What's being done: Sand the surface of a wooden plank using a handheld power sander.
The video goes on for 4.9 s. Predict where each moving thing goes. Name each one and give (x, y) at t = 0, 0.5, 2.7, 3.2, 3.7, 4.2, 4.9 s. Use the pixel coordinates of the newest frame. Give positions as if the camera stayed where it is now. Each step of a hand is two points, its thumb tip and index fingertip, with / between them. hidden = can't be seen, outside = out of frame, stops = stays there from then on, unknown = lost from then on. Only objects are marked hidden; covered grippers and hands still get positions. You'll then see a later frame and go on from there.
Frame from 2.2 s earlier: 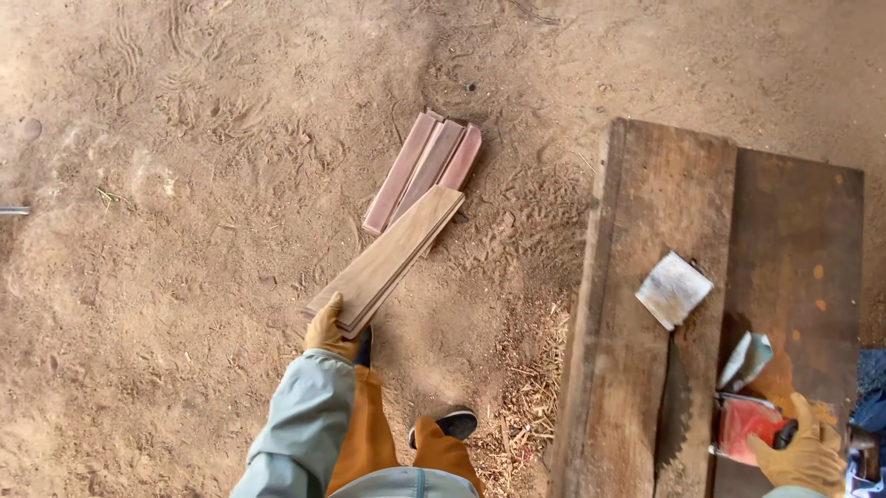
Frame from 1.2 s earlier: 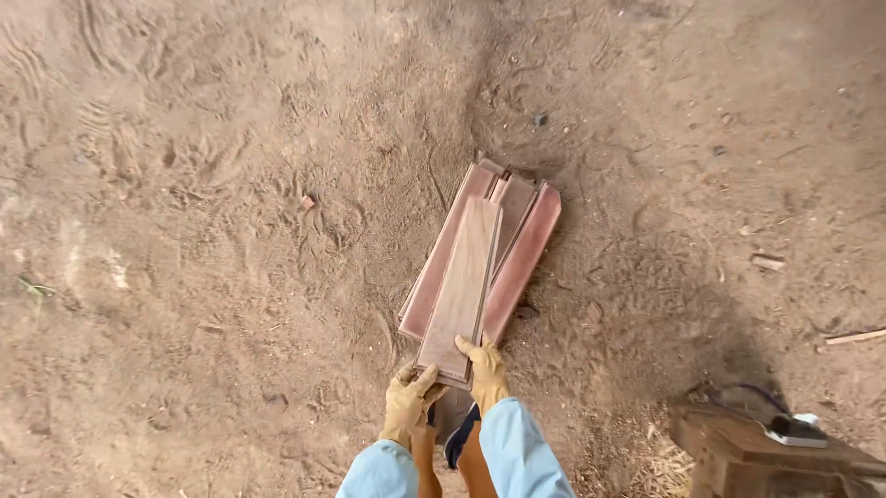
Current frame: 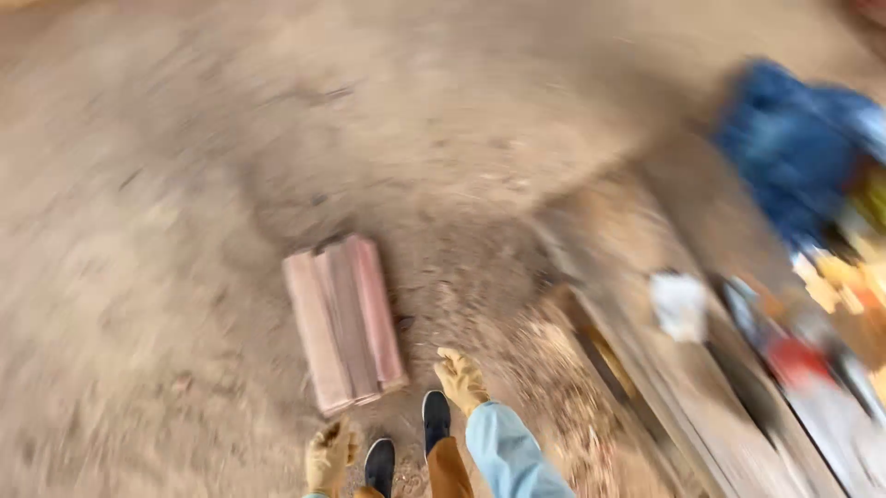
reddish-brown wooden plank: hidden hidden outside outside outside (734, 461) (737, 436)
red and black power sander: (800, 362) (800, 362) (800, 362) (800, 362) (800, 362) (800, 362) (799, 298)
left hand: (346, 422)/(349, 422) (538, 406)/(534, 405) unknown
right hand: (443, 365)/(445, 353) outside outside unknown

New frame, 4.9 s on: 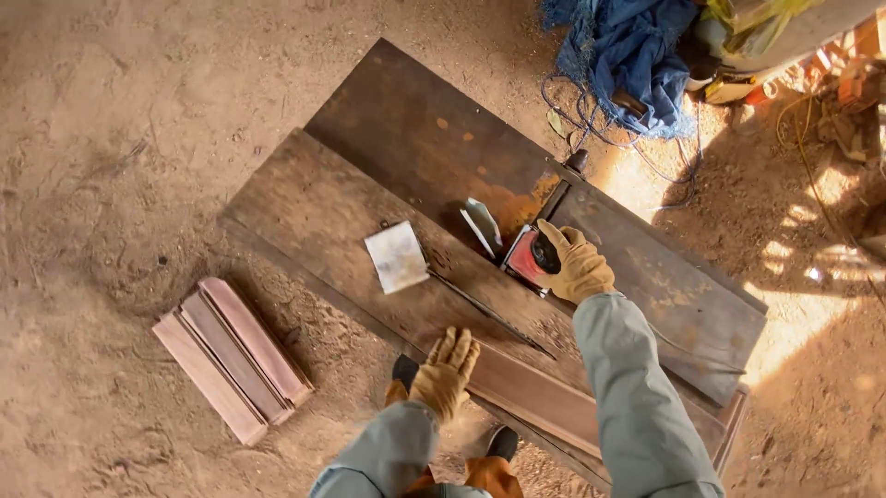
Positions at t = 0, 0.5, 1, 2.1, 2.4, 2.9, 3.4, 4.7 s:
reddish-brown wooden plank: (551, 407) (552, 388) (544, 387) (552, 392) (556, 390) (554, 393) (552, 387) (552, 382)
red and black power sander: (537, 256) (675, 311) outside (644, 433) (578, 393) (515, 371) (640, 423) (582, 388)
left hand: (457, 384)/(469, 340) (458, 373)/(473, 316) (459, 381)/(467, 313) (456, 391)/(476, 315) (458, 389)/(477, 312) (458, 393)/(473, 311) (471, 389)/(473, 309) (467, 385)/(466, 305)
right hand: (535, 281)/(543, 223) (667, 333)/(713, 306) outside (638, 434)/(683, 417) (580, 392)/(610, 373) (510, 351)/(540, 346) (641, 418)/(678, 403) (579, 387)/(619, 366)

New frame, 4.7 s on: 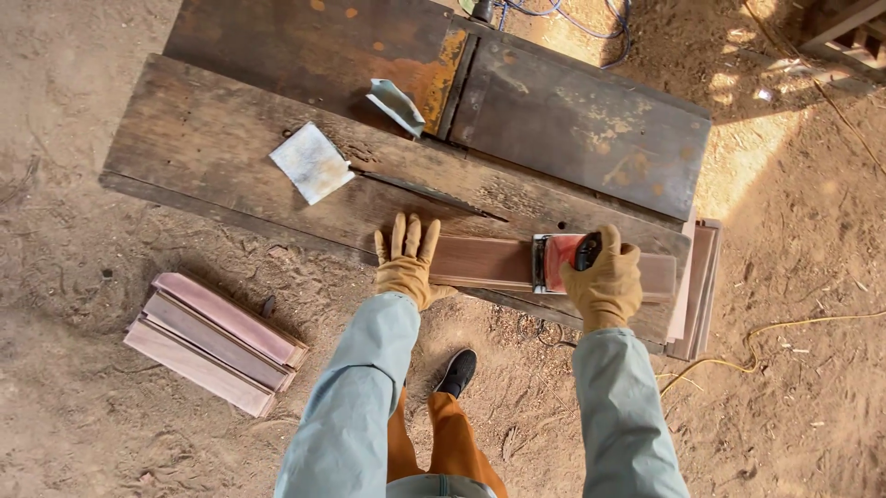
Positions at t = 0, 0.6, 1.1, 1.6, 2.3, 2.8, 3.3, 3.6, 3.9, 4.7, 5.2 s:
red and black power sander: (566, 260) (475, 253) (536, 261) (674, 280) (604, 271) (507, 261) (469, 258) (536, 262) (633, 274) (622, 269) (519, 255)
left hand: (457, 297)/(432, 218) (415, 275)/(422, 216) (461, 300)/(433, 218) (460, 299)/(435, 220) (455, 300)/(429, 222) (453, 299)/(419, 220) (441, 303)/(413, 219) (460, 300)/(421, 218) (459, 298)/(423, 216) (457, 300)/(420, 218) (442, 298)/(413, 216)
right hand: (566, 264)/(598, 230) (469, 242)/(498, 229) (537, 254)/(561, 233) (683, 283)/(717, 257) (602, 273)/(637, 245) (506, 260)/(529, 234) (463, 257)/(488, 226) (534, 255)/(563, 236) (636, 277)/(673, 248) (624, 271)/(659, 241) (518, 258)/(542, 224)

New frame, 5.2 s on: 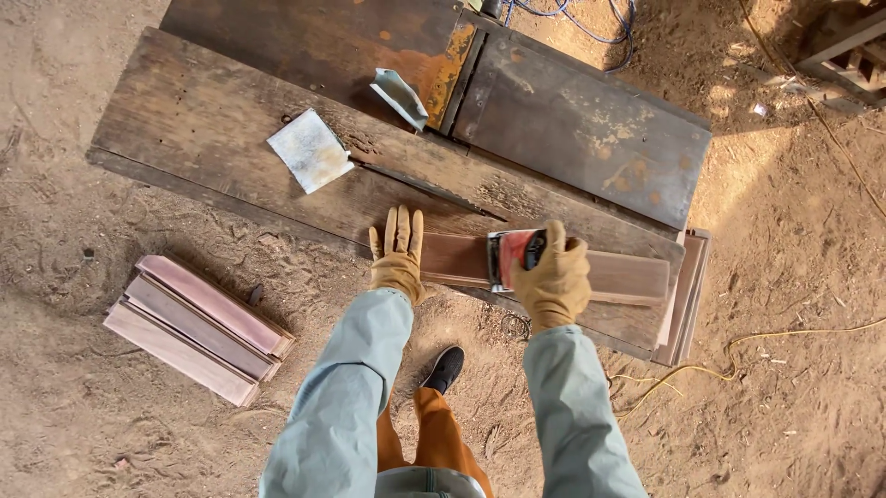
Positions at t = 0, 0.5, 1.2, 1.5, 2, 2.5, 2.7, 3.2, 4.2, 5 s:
red and black power sander: (519, 256) (463, 251) (594, 271) (653, 282) (667, 286) (621, 279) (585, 271) (487, 260) (525, 267) (670, 279)
left hand: (439, 295)/(414, 211) (410, 278)/(413, 210) (448, 295)/(425, 212) (449, 296)/(425, 213) (450, 300)/(426, 217) (447, 300)/(419, 217) (445, 299)/(416, 217) (424, 297)/(407, 213) (441, 298)/(418, 216) (449, 297)/(426, 211)
right hand: (518, 259)/(544, 225) (457, 246)/(486, 230) (595, 272)/(632, 248) (657, 287)/(697, 261) (668, 289)/(712, 264) (623, 281)/(658, 254) (583, 273)/(620, 243) (488, 262)/(511, 233) (524, 259)/(553, 244) (667, 281)/(702, 255)

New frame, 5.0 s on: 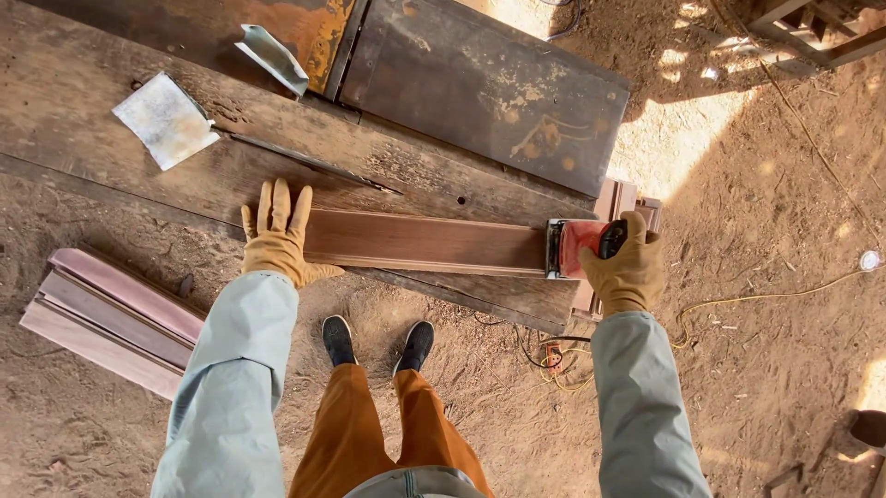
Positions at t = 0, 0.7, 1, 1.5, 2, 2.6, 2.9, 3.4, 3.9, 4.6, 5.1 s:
red and black power sander: (586, 248) (478, 243) (408, 237) (331, 235) (457, 241) (577, 251) (567, 250) (469, 239) (393, 237) (580, 241) (566, 235)
left hand: (343, 277)/(306, 184) (346, 278)/(303, 187) (334, 282)/(291, 186) (326, 283)/(292, 191) (340, 278)/(298, 188) (340, 278)/(302, 189) (339, 278)/(299, 188) (341, 273)/(297, 186) (340, 275)/(299, 186) (353, 267)/(318, 177) (353, 269)/(317, 180)
right hand: (584, 249)/(618, 219) (478, 244)/(508, 209) (408, 236)/(432, 204) (327, 234)/(350, 202) (460, 238)/(488, 208) (580, 253)/(619, 223) (571, 251)/(603, 222) (469, 237)/(493, 201) (381, 216)/(406, 210) (583, 239)/(614, 214) (565, 237)/(597, 204)

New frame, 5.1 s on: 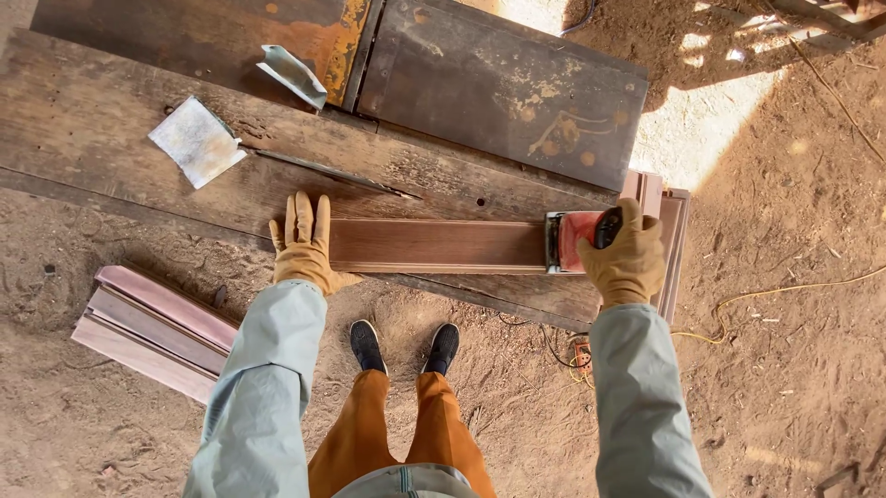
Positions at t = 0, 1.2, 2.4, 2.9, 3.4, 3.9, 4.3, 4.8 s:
reddish-brown wooden plank: (446, 246) (485, 254) (452, 256) (450, 253) (455, 255) (437, 257) stops
red and black power sander: (583, 239) (397, 239) (596, 249) (483, 243) (359, 245) (504, 242) (600, 248) (578, 249)
left hand: (374, 285)/(335, 201) (367, 286)/(341, 208) (369, 288)/(320, 205) (363, 287)/(317, 204) (351, 287)/(316, 207) (361, 291)/(304, 207) stops
right hand: (582, 241)/(613, 207) (386, 224)/(419, 211) (596, 249)/(626, 217) (482, 244)/(508, 207) (346, 230)/(374, 212) (507, 238)/(535, 202) (604, 249)/(635, 216) (581, 252)/(608, 218)

